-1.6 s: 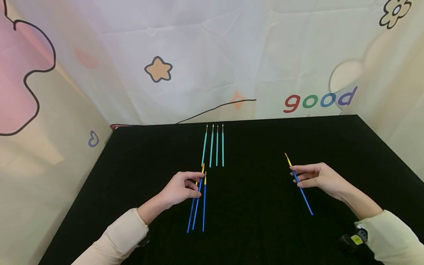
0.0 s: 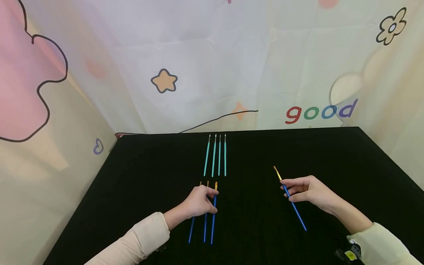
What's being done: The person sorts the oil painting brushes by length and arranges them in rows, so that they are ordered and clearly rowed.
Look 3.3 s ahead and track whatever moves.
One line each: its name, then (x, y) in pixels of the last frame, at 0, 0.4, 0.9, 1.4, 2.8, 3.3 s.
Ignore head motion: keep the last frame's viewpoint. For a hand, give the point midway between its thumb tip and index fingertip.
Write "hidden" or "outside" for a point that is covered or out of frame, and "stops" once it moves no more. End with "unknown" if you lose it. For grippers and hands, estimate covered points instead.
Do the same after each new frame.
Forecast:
blue paintbrush with gold ferrule: (290, 198) (286, 200) (273, 204) (257, 207) (232, 209) (227, 209)
right hand: (280, 185) (276, 188) (266, 190) (252, 193) (230, 196) (227, 197)

